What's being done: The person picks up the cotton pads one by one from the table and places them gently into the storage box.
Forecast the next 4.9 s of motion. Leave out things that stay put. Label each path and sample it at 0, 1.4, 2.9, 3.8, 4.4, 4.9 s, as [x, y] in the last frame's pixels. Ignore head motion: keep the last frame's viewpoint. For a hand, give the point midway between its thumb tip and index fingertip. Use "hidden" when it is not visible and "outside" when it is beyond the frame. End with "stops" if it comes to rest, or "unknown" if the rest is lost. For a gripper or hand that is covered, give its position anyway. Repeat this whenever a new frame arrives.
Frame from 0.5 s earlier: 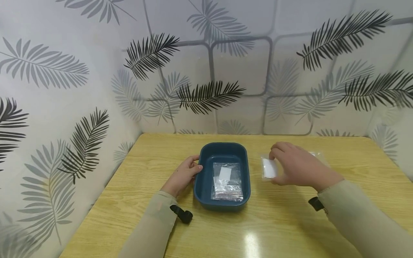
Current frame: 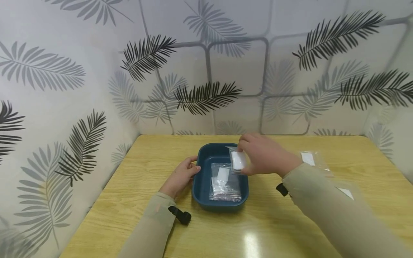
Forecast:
cotton pad in clear zip bag: [239, 160] [224, 176] stops
cotton pad in clear zip bag: [311, 161] [311, 161] [309, 160] [309, 162] [310, 164] [302, 162]
right hand: [239, 160] [230, 159] [299, 155] [301, 160] [302, 163] [294, 160]

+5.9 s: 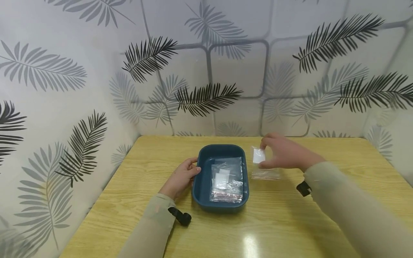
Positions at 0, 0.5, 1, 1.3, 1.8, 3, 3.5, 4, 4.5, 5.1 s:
cotton pad in clear zip bag: [261, 158] [237, 160] [225, 162] [227, 178] stops
right hand: [257, 157] [236, 159] [226, 160] [226, 158] [232, 157] [276, 163] [308, 173] [330, 189] stops

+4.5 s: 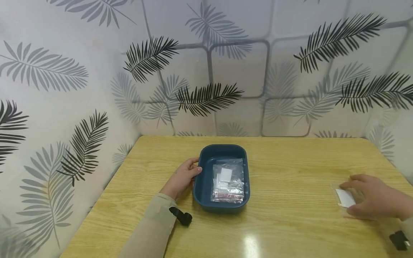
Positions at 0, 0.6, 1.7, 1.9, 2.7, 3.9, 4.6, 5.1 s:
cotton pad in clear zip bag: [347, 199] [345, 197] [343, 198] [344, 198] [344, 194] [343, 191] [302, 171] [265, 160]
right hand: [334, 194] [332, 192] [329, 193] [329, 194] [329, 192] [327, 190] [290, 172] [258, 162]

